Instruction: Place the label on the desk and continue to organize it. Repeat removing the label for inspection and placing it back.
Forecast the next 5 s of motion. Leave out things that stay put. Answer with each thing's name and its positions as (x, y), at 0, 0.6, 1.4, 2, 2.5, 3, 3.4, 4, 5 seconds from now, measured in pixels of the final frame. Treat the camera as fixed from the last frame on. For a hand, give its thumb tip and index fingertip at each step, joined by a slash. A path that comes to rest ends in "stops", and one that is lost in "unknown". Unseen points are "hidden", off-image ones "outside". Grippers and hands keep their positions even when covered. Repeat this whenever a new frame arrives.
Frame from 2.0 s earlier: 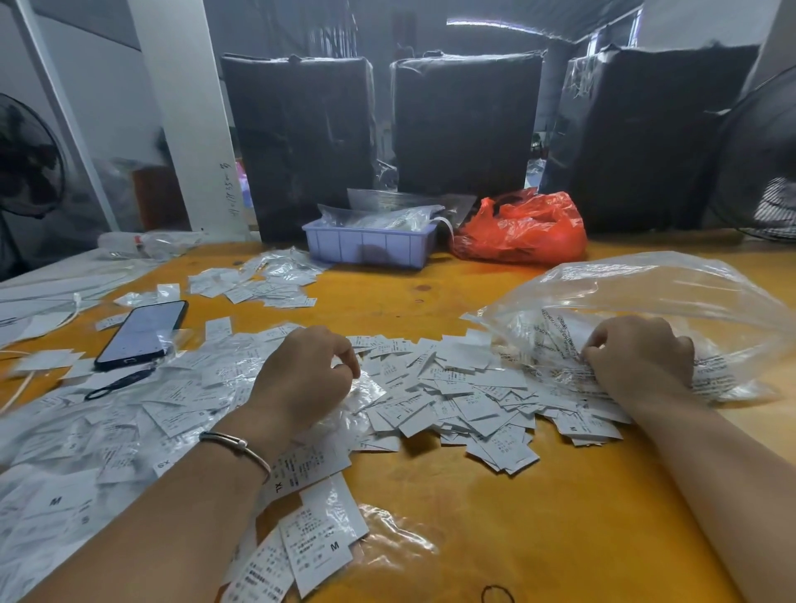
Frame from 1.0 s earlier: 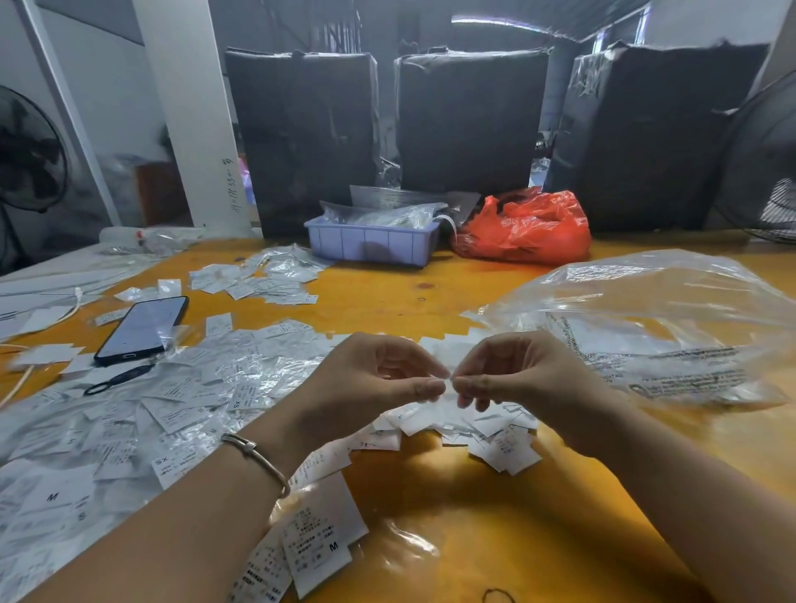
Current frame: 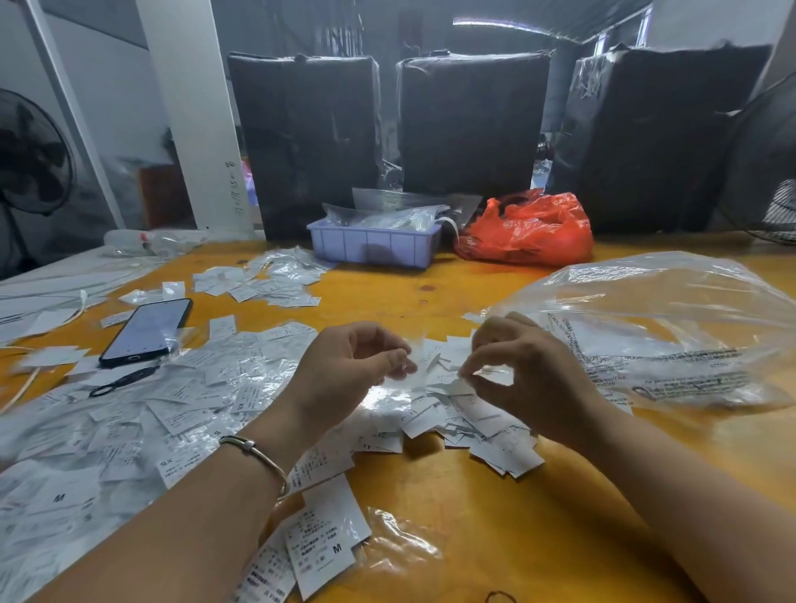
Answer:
white printed label: hidden (477, 318) (459, 337) (490, 308) (475, 327) (465, 353) (466, 359) (442, 377) (406, 389)
small clear plastic sleeve: (409, 369) (421, 380) (424, 381) (427, 384) (427, 383) (428, 386) (427, 389) (432, 392) (406, 389)
left hand: (402, 354)/(409, 352) (423, 373)/(422, 363) (431, 371)/(434, 371) (433, 376)/(435, 379) (433, 374)/(432, 374) (435, 375)/(433, 379) (437, 382)/(436, 386) (438, 387)/(441, 383) (416, 362)/(430, 357)
right hand: (465, 379)/(462, 379) (499, 337)/(505, 283) (490, 335)/(489, 319) (513, 315)/(515, 301) (493, 331)/(493, 321) (490, 344)/(483, 342) (489, 346)/(485, 348) (468, 358)/(468, 339) (480, 350)/(473, 349)

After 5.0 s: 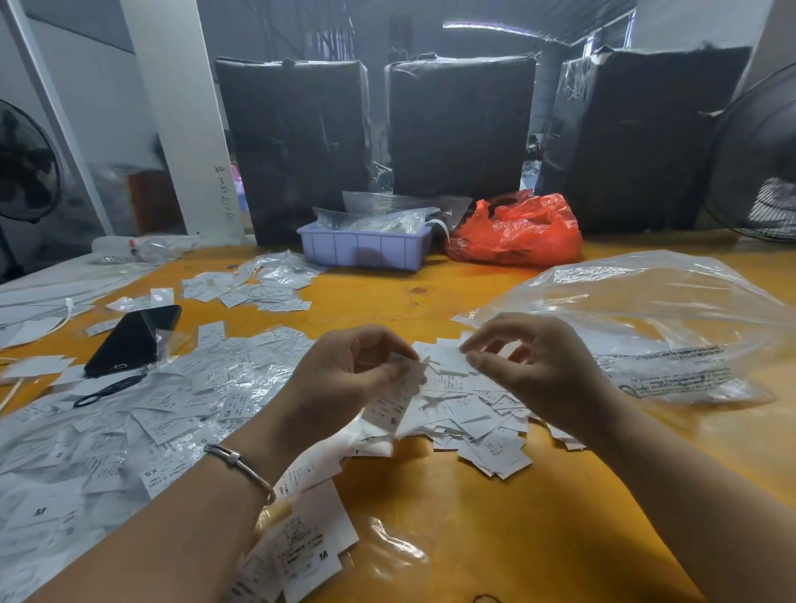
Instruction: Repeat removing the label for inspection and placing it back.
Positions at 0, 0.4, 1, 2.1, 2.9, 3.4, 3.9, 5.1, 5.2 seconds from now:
white printed label: hidden hidden hidden hidden hidden hidden hidden (422, 419) (446, 365)
small clear plastic sleeve: hidden hidden hidden hidden (397, 353) (384, 364) (387, 363) (417, 405) (412, 371)
left hand: (403, 366)/(417, 360) (337, 354)/(354, 377) (351, 367)/(376, 371) (372, 375)/(396, 381) (421, 369)/(413, 331) (400, 358)/(387, 363) (400, 360)/(393, 367) (436, 401)/(430, 402) (431, 377)/(425, 377)
right hand: (467, 353)/(460, 352) (595, 338)/(582, 333) (581, 346)/(573, 339) (573, 334)/(572, 335) (403, 342)/(406, 355) (473, 386)/(461, 364) (463, 380)/(459, 383) (426, 368)/(428, 373) (458, 339)/(457, 341)

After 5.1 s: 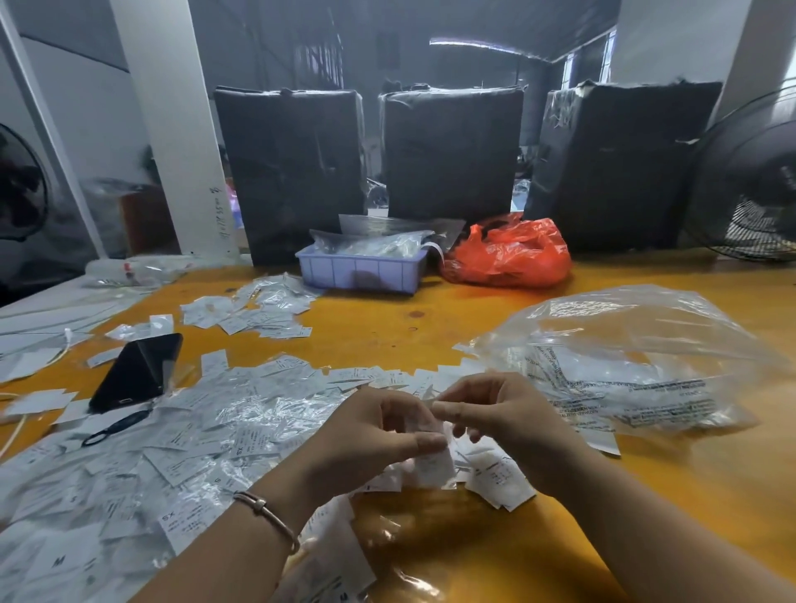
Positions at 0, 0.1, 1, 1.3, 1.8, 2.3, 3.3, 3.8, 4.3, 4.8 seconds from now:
white printed label: (432, 455) (452, 400) (445, 354) (440, 361) (444, 384) (430, 402) (358, 399) hidden hidden hidden
small clear plastic sleeve: (427, 441) (421, 409) (415, 409) (419, 412) (419, 414) (423, 418) (358, 399) hidden hidden hidden
left hand: (444, 439)/(438, 439) (440, 415)/(434, 414) (435, 411)/(425, 409) (439, 414)/(428, 408) (435, 416)/(430, 415) (439, 420)/(440, 410) (347, 362)/(365, 379) (362, 397)/(368, 387) (387, 391)/(392, 388) (426, 401)/(404, 339)
right hand: (434, 405)/(436, 409) (463, 375)/(461, 377) (465, 351)/(473, 353) (463, 357)/(473, 358) (473, 374)/(473, 371) (451, 392)/(447, 362) (586, 375)/(578, 365) (571, 379)/(565, 377) (593, 344)/(591, 339) (449, 388)/(450, 401)

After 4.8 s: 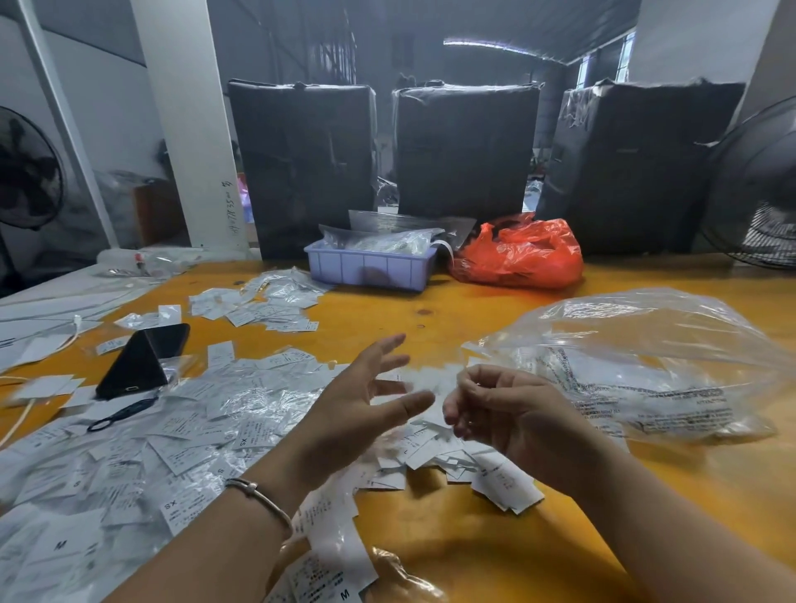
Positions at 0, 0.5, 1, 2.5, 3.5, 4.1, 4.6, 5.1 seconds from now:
white printed label: hidden hidden (443, 412) (464, 405) (486, 352) (461, 364) (455, 369) (459, 394)
small clear plastic sleeve: (435, 388) (398, 386) (398, 392) (428, 399) (416, 398) (423, 403) (424, 405) (426, 409)
left hand: (435, 397)/(412, 334) (405, 383)/(391, 395) (406, 388)/(406, 384) (428, 394)/(417, 407) (426, 401)/(419, 406) (433, 409)/(430, 402) stops
right hand: (458, 385)/(458, 398) (482, 401)/(473, 387) (442, 409)/(441, 409) (445, 394)/(454, 404) (485, 362)/(480, 311) (473, 348)/(470, 341) (467, 357)/(465, 349) (474, 379)/(470, 378)

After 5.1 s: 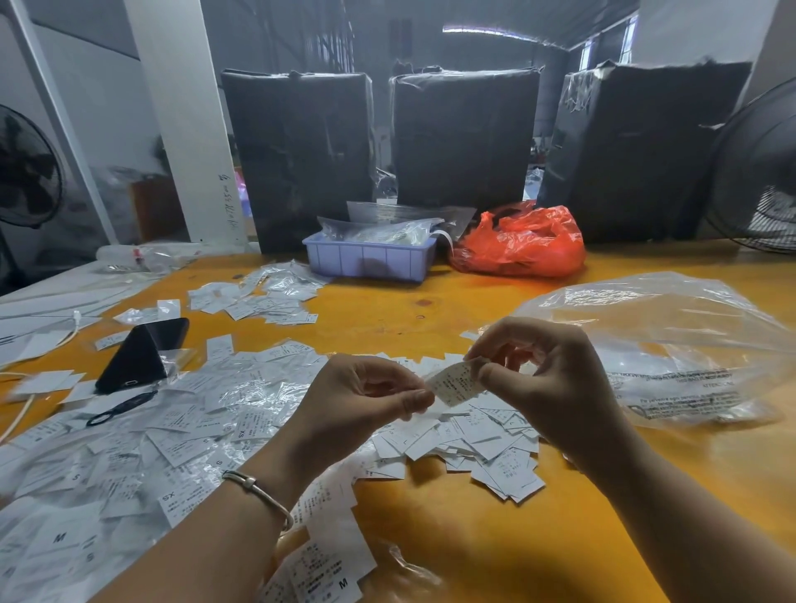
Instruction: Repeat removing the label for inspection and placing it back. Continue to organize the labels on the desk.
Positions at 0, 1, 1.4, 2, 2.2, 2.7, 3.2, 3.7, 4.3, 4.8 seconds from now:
white printed label: (456, 382) (416, 410) hidden hidden hidden hidden hidden hidden hidden hidden
white printed label: hidden hidden hidden hidden hidden hidden hidden hidden (478, 379) (462, 397)
small clear plastic sleeve: hidden hidden hidden hidden hidden (423, 394) (401, 378) (402, 383) (421, 392) (414, 394)
left hand: (434, 398)/(430, 395) (428, 400)/(427, 371) (338, 355)/(353, 368) (343, 388)/(355, 366) (352, 380)/(367, 366) (433, 425)/(432, 333) (405, 380)/(413, 370) (407, 385)/(392, 380) (428, 400)/(408, 404) (431, 373)/(395, 420)
right hand: (472, 367)/(467, 365) (440, 379)/(432, 380) (600, 356)/(591, 349) (586, 369)/(582, 374) (595, 357)/(587, 363) (443, 396)/(444, 399) (497, 381)/(492, 377) (489, 380)/(496, 389) (488, 376)/(458, 373) (444, 388)/(445, 402)

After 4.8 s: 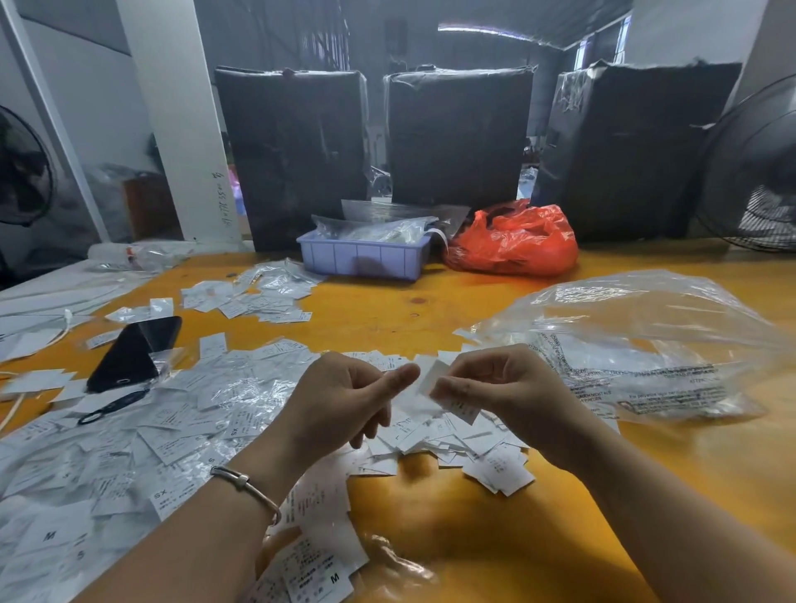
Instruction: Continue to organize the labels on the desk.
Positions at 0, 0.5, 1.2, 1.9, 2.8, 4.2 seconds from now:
white printed label: (453, 393) (456, 376) (474, 332) (456, 379) (451, 392) (467, 387)
small clear plastic sleeve: (405, 390) (419, 397) (413, 377) (426, 386) (426, 385) (421, 425)
left hand: (422, 370)/(387, 417) (423, 404)/(419, 400) (427, 390)/(406, 387) (429, 404)/(420, 393) (423, 385)/(421, 372) (429, 408)/(429, 412)
right hand: (435, 384)/(436, 398) (447, 371)/(439, 374) (470, 338)/(491, 252) (441, 361)/(443, 370) (436, 375)/(435, 385) (457, 386)/(445, 384)

